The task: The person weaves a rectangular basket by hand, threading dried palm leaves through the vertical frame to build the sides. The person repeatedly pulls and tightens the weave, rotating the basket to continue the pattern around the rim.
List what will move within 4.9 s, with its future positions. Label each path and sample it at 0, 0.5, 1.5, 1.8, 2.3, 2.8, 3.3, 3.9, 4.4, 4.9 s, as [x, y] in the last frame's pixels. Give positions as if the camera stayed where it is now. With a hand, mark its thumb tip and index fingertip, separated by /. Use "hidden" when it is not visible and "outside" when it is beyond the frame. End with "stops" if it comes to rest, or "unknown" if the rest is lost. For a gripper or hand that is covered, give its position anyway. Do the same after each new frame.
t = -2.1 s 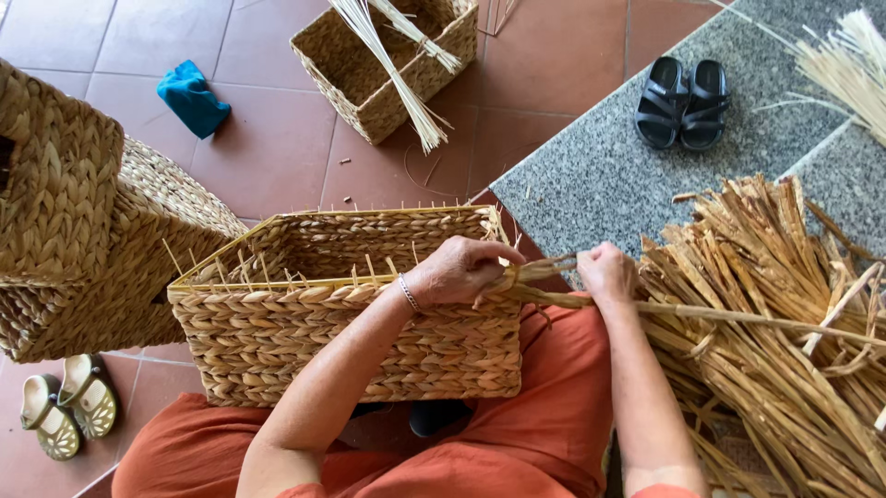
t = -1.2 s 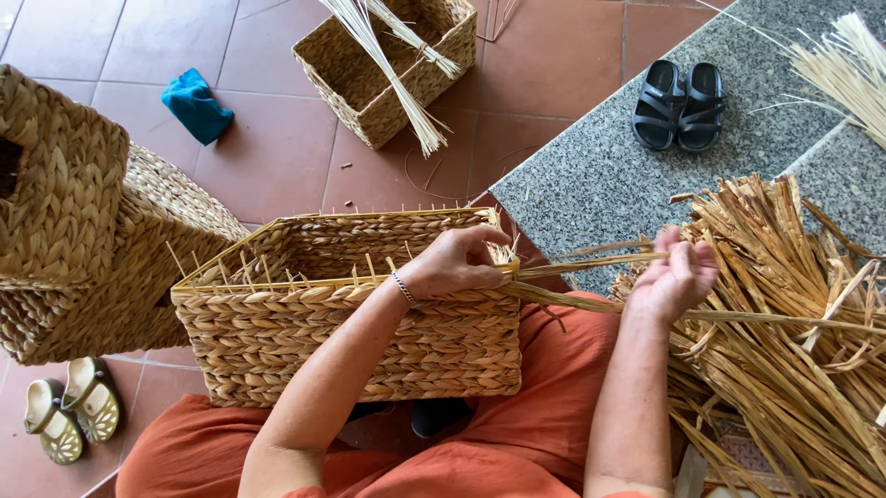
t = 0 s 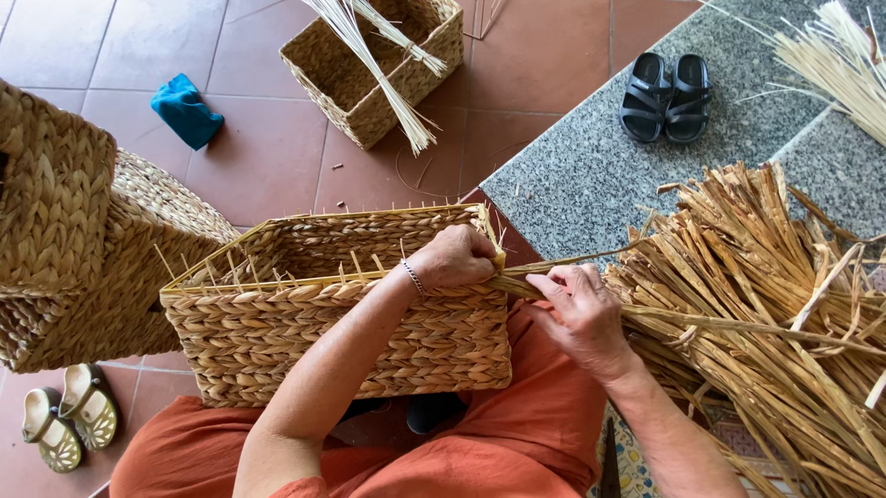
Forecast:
unfinished woven basket with yellow rim: [338, 311] [338, 312] [338, 312] [338, 311] [337, 317] [400, 262] [396, 232] [360, 227] stops
long thick dried leaf strand: [699, 321] [698, 311] [697, 270] [696, 295] [665, 297] [572, 298] [502, 259] [414, 212] [434, 231] [414, 238]
shorter thin dried leaf strand: [581, 257] [587, 258] [531, 282] [600, 259] [505, 279] [398, 301] [348, 307] [353, 286] [377, 290] [345, 285]
left hand: [491, 269]/[497, 266] [490, 268]/[497, 263] [489, 270]/[495, 267] [506, 270]/[488, 275] [503, 256]/[485, 270] [347, 242]/[339, 244] [314, 261]/[311, 264] [310, 274]/[294, 247] [324, 270]/[309, 258] [308, 282]/[301, 273]
right hand: [535, 305]/[535, 279] [544, 283]/[538, 276] [521, 265]/[519, 254] [513, 272]/[520, 276] [516, 274]/[506, 270] [414, 273]/[411, 260] [357, 274]/[356, 267] [330, 247]/[332, 241] [338, 247]/[345, 253] [329, 259]/[345, 244]

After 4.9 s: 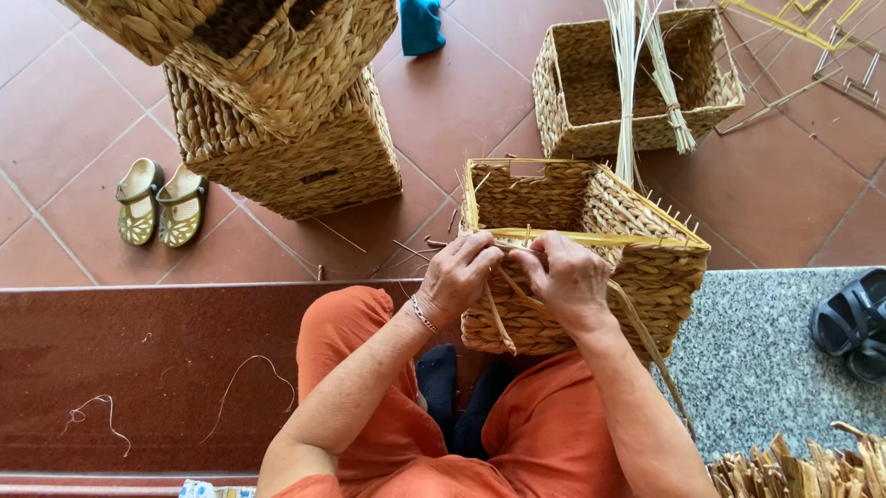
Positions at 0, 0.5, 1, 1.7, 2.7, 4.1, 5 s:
long thick dried leaf strand: [624, 303] [623, 314] [640, 303] [639, 270] [642, 249] [583, 288] [607, 300]
shorter thin dried leaf strand: [519, 292] [495, 305] [519, 259] [539, 268] hidden [650, 267] [673, 265]
left hand: [489, 265]/[494, 256] [503, 238]/[486, 211] [503, 255]/[527, 238] [521, 264]/[512, 262] [528, 271]/[533, 251] [528, 228]/[527, 227] [537, 242]/[554, 219]
right hand: [517, 257]/[539, 253] [513, 282]/[544, 267] [531, 276]/[538, 260] [538, 248]/[556, 245] [536, 253]/[546, 254] [601, 316]/[608, 304] [578, 272]/[579, 248]

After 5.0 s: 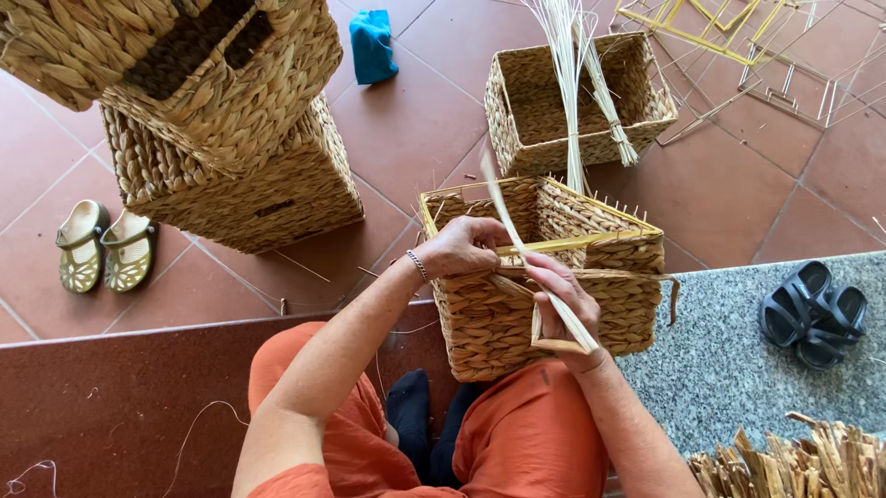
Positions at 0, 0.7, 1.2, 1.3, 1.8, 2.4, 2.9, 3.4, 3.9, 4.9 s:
unfinished woven basket with yellow rim: [543, 277] [536, 267] [536, 257] [535, 260] [536, 258] [541, 260] [545, 259] [543, 268] [540, 269] [538, 281]
long thick dried leaf strand: [565, 313] [530, 303] [542, 289] [488, 261] [436, 207] [434, 195] [532, 197] [558, 196] [547, 233] [617, 281]
shorter thin dried leaf strand: [623, 275] [600, 274] [614, 277] stops
left hand: [497, 260]/[513, 236] [480, 228]/[488, 222] [466, 230]/[469, 227] [435, 202]/[433, 198] [430, 175]/[414, 180] [475, 229]/[476, 227] [526, 222]/[508, 232] [541, 242]/[543, 242] [533, 185]/[538, 191] [494, 264]/[483, 221]
right hand: [533, 289]/[532, 266] [508, 281]/[504, 264] [514, 274]/[522, 258] [512, 280]/[519, 260] [509, 279]/[513, 254] [506, 277]/[503, 260] [523, 286]/[516, 271] [535, 284]/[527, 271] [569, 257]/[564, 247] [628, 294]/[667, 305]

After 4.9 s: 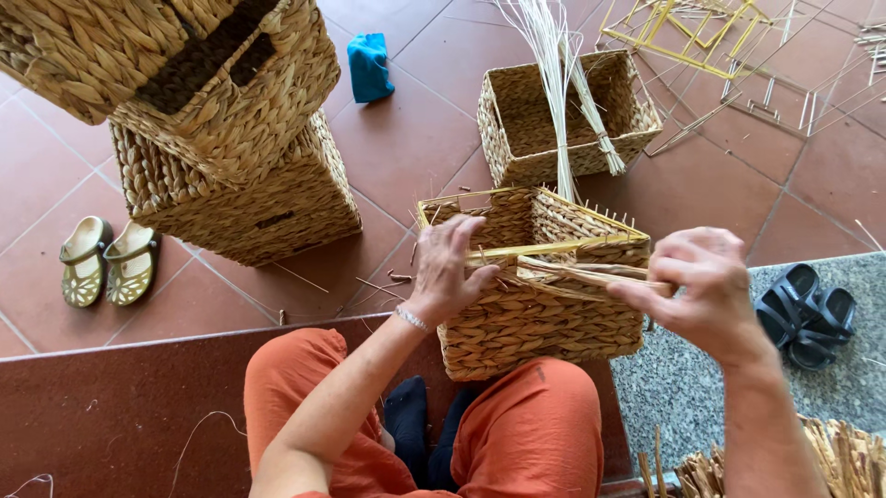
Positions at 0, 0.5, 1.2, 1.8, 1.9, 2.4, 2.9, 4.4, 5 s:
long thick dried leaf strand: [609, 279] [444, 389] [254, 276] [292, 352] [388, 383] [384, 379] [357, 382] [321, 391] [305, 394]
shorter thin dried leaf strand: [581, 295] [581, 295] [619, 302] [615, 253] [618, 252] [607, 248] [605, 262] [476, 253] [479, 255]
left hand: [491, 266]/[480, 225] [506, 316]/[504, 278] [446, 256]/[465, 254] [474, 294]/[484, 284] [488, 314]/[496, 298] [477, 236]/[476, 229] [476, 223]/[483, 229] [464, 253]/[460, 255] [462, 266]/[456, 265]
right hand: [619, 291]/[657, 301] [474, 479]/[456, 450] [524, 275]/[519, 264] [522, 255]/[528, 239] [521, 254]/[526, 244] [519, 255]/[531, 253] [509, 256]/[504, 262] [516, 251]/[509, 263] [518, 250]/[510, 262]

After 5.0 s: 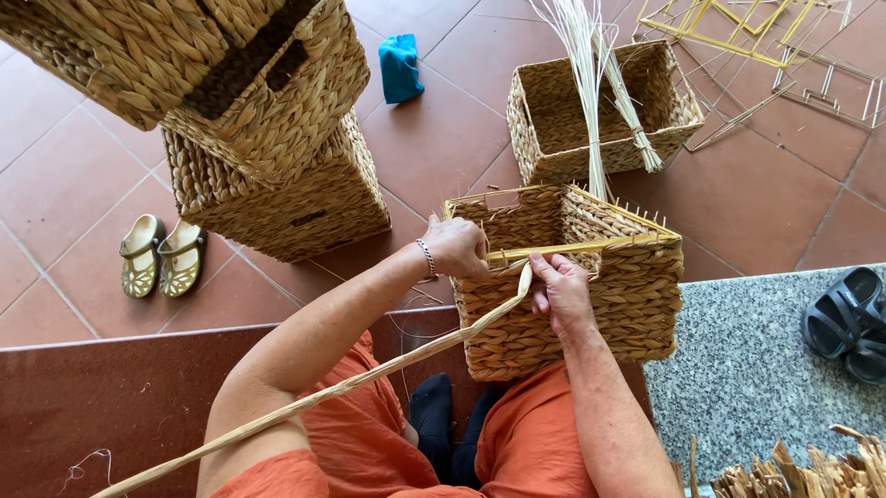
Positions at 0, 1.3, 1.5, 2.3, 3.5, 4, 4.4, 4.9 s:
unfinished woven basket with yellow rim: [565, 281] [563, 280] [563, 284] [563, 280] [546, 284] stops
long thick dried leaf strand: [325, 394] [351, 390] [340, 391] [470, 352] [387, 360] [391, 341] [422, 337] [381, 328]
shorter thin dried leaf strand: [496, 259] [502, 258] [511, 253] [476, 318] [372, 320] [347, 305] [380, 318] [377, 294]
left hand: [479, 269]/[473, 268] [483, 260]/[474, 260] [498, 236]/[487, 242] [451, 370]/[430, 364] [498, 289]/[500, 278] [456, 279]/[440, 255] [447, 285]/[438, 288] [453, 304]/[456, 291]
right hand: [536, 253]/[528, 265] [534, 250]/[527, 264] [534, 251]/[526, 261] [541, 249]/[532, 262] [517, 263]/[508, 248] [501, 275]/[497, 264] [496, 253]/[502, 249] [487, 258]/[479, 250]

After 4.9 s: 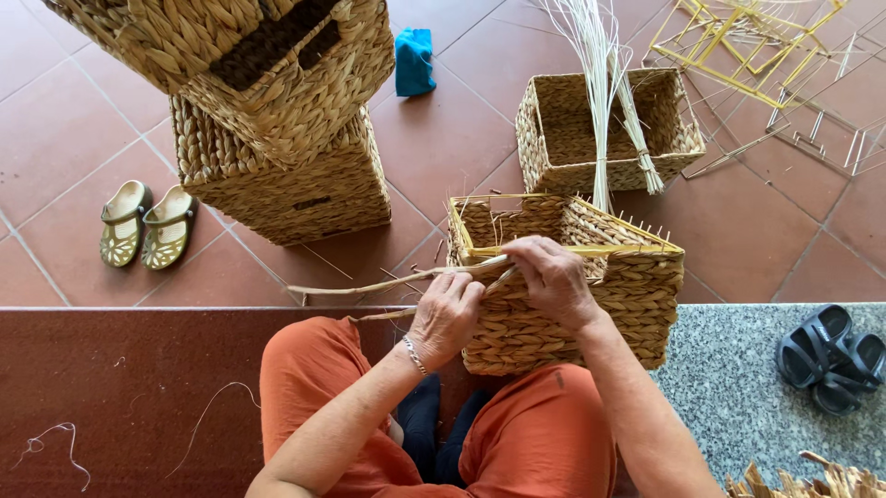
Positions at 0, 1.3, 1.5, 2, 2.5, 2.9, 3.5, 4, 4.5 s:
unfinished woven basket with yellow rim: [565, 282] [569, 284] [566, 285] [548, 280] [544, 279] [548, 279] [547, 283] [592, 278] [547, 273]
long thick dried leaf strand: [401, 314] [342, 366] [346, 371] [435, 301] [428, 288] [431, 291] [436, 295] [382, 357] [341, 361]
shorter thin dried leaf strand: [401, 279] [406, 261] [395, 301] [436, 239] [444, 239] [449, 236] [454, 243] [443, 275] [401, 271]
brown dried leaf strand: hidden hidden hidden hidden outside outside outside [555, 435] [137, 281]
left hand: [473, 298]/[477, 285] [483, 264]/[464, 249] [473, 258]/[458, 266] [445, 249]/[437, 257] [437, 245]/[430, 254] [442, 245]/[434, 256] [448, 249]/[441, 254] [482, 318]/[500, 311] [50, 225]/[42, 222]
right hand: [514, 254]/[508, 246] [504, 271]/[505, 261] [513, 260]/[514, 253] [724, 451]/[724, 445] outside outside [765, 477]/[768, 479] [519, 364]/[521, 357] [488, 254]/[491, 238]

